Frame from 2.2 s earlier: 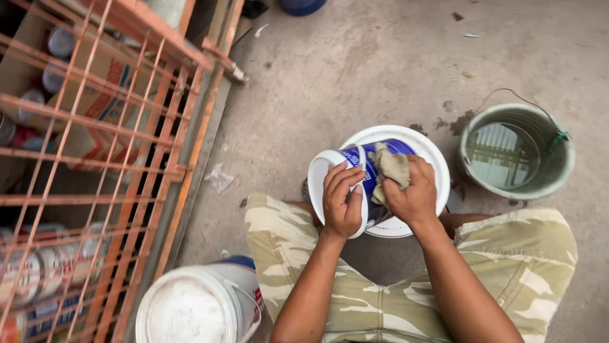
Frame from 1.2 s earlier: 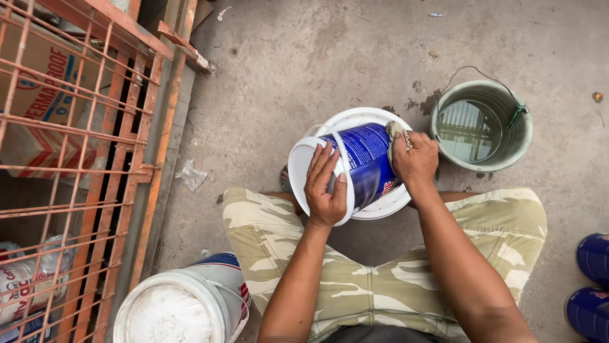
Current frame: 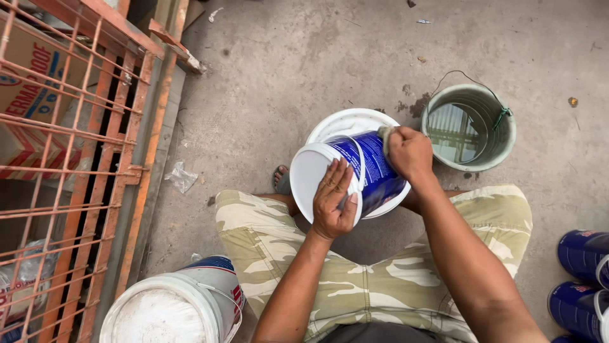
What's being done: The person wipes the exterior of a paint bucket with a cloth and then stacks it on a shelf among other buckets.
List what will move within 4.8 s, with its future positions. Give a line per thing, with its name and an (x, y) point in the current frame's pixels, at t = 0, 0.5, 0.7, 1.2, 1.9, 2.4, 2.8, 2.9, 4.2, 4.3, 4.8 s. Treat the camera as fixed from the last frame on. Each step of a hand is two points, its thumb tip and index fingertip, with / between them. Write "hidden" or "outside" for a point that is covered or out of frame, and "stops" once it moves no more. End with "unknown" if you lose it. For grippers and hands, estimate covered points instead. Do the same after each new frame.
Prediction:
crumpled beige cloth: (388, 138) (357, 142) (360, 143) (393, 140) (357, 148) (370, 142) (390, 147) (400, 151) (367, 155) (389, 137) (371, 150)
left hand: (356, 194)/(353, 169) (359, 188)/(355, 161) (348, 191)/(344, 163) (356, 189)/(354, 160) (352, 187)/(348, 159) (337, 191)/(330, 161) (340, 163)/(331, 136) (351, 158)/(346, 135) (349, 158)/(348, 159) (352, 159)/(352, 159) (358, 153)/(360, 153)
right hand: (392, 132)/(389, 132) (356, 140)/(355, 147) (364, 143)/(362, 142) (398, 132)/(393, 128) (360, 140)/(353, 135) (373, 132)/(372, 130) (391, 137)/(389, 136) (403, 140)/(398, 138) (373, 151)/(370, 147) (394, 131)/(395, 136) (374, 151)/(376, 147)

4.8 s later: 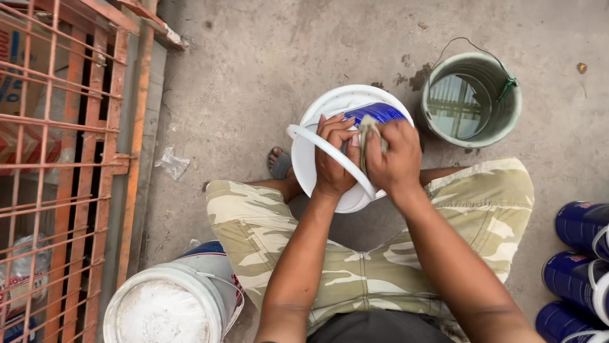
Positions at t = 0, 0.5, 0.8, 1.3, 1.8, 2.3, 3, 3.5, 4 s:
crumpled beige cloth: (368, 132) (372, 120) (376, 138) (381, 127) (384, 118) (385, 126) (387, 119) stops
left hand: (355, 137)/(357, 137) (359, 125)/(366, 114) (345, 129)/(351, 120) (331, 132)/(339, 126) (337, 137)/(347, 130) (372, 139)/(376, 131) (381, 192)/(364, 166) (388, 173)/(380, 153) (377, 206)/(353, 155)
right hand: (371, 134)/(374, 129) (371, 116)/(374, 112) (374, 147)/(377, 138) (383, 123)/(389, 125) (386, 122)/(384, 114) (379, 128)/(379, 122) (374, 120)/(386, 118) stops

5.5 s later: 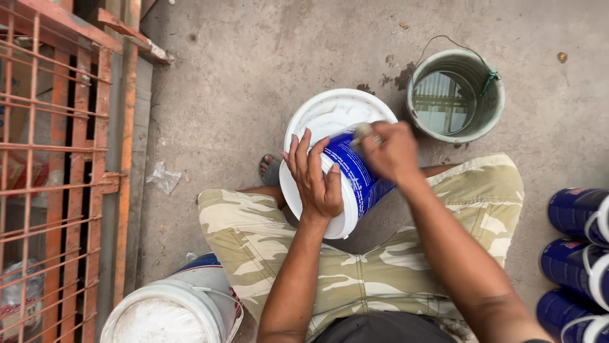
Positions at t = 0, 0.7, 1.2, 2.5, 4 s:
small blue paint bucket with white lid: (343, 181) (339, 168) (336, 172) (333, 179) (339, 181)
crumpled beige cloth: (364, 137) (351, 149) (353, 146) (366, 130) (364, 127)
left hand: (336, 165)/(329, 140) (359, 176)/(351, 172) (343, 178)/(331, 165) (341, 179)/(324, 168) (348, 164)/(343, 165)
right hand: (361, 142)/(362, 137) (354, 155)/(348, 147) (358, 151)/(357, 139) (360, 134)/(365, 125) (360, 130)/(363, 125)

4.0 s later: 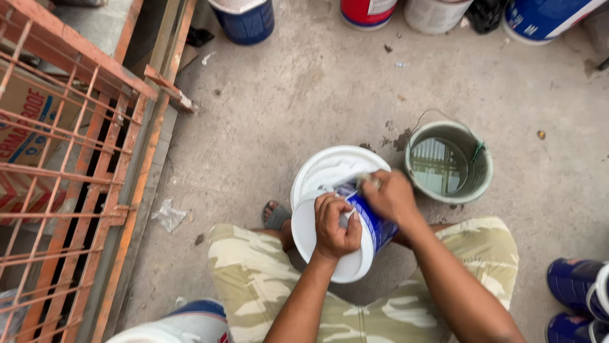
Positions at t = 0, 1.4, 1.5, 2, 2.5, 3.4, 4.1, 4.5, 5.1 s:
small blue paint bucket with white lid: (344, 227) (348, 227) (345, 229) (349, 228) (346, 229) (350, 229) (352, 229) (353, 229) (357, 220)
crumpled beige cloth: (367, 182) (377, 179) (365, 182) (356, 195) (371, 188) (361, 195) (377, 182) (390, 174) (400, 184)
left hand: (353, 213)/(349, 213) (353, 203)/(349, 202) (354, 203)/(350, 203) (356, 213)/(349, 215) (342, 209)/(335, 213) (349, 211)/(344, 214) (359, 208)/(353, 214) (354, 211)/(358, 211) (373, 219)/(368, 207)
right hand: (364, 184)/(366, 180) (377, 174)/(376, 172) (364, 182)/(360, 177) (359, 199)/(355, 193) (362, 187)/(363, 183) (358, 200)/(359, 186) (371, 181)/(373, 180) (387, 173)/(392, 172) (400, 184)/(400, 180)

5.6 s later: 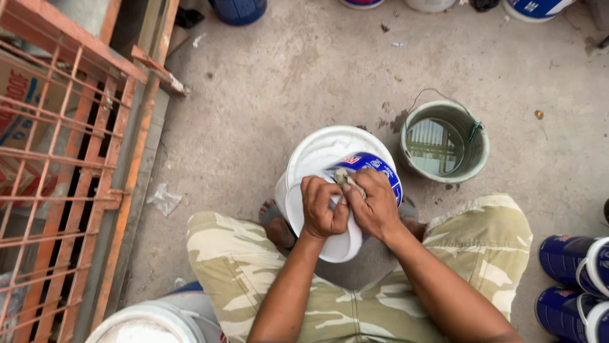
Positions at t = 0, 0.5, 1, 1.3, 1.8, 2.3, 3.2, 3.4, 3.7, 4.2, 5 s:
crumpled beige cloth: (346, 181) (359, 168) (372, 154) (354, 167) (357, 167) (331, 181) (342, 179) (362, 161) (337, 170) (367, 165) (357, 168)
left hand: (343, 200)/(340, 197) (339, 205)/(333, 203) (335, 204)/(331, 209) (331, 199)/(327, 203) (326, 193)/(325, 189) (315, 194)/(313, 185) (316, 195)/(315, 191) (326, 195)/(324, 193) (328, 193)/(321, 193) (339, 200)/(338, 195) (337, 215)/(333, 195)
right hand: (345, 186)/(344, 180) (354, 168)/(356, 167) (367, 156)/(374, 154) (351, 166)/(356, 162) (347, 166)/(351, 167) (332, 185)/(332, 184) (341, 180)/(346, 178) (358, 162)/(359, 161) (331, 172)/(334, 168) (363, 166)/(371, 162) (352, 169)/(363, 165)

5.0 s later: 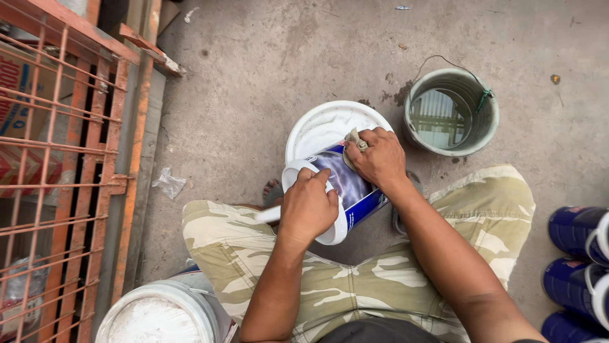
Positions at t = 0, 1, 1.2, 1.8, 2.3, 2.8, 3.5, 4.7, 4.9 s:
small blue paint bucket with white lid: (340, 189) (345, 188) (342, 180) (338, 181) (337, 184) (338, 186) (342, 188) (332, 172) (334, 174)
crumpled beige cloth: (354, 144) (384, 148) (375, 145) (342, 162) (379, 126) (355, 151) (386, 134) (338, 163) (377, 125)
left hand: (333, 194)/(328, 173) (337, 171)/(336, 174) (341, 170)/(336, 165) (328, 175)/(326, 174) (331, 178)/(328, 172) (337, 179)/(335, 172) (348, 186)/(347, 167) (331, 178)/(329, 167) (337, 182)/(333, 171)
right hand: (349, 145)/(360, 141) (379, 138)/(386, 134) (369, 146)/(376, 140) (347, 166)/(352, 164) (383, 123)/(384, 127) (356, 150)/(359, 151) (382, 130)/(384, 132) (335, 171)/(338, 164) (374, 121)/(384, 126)

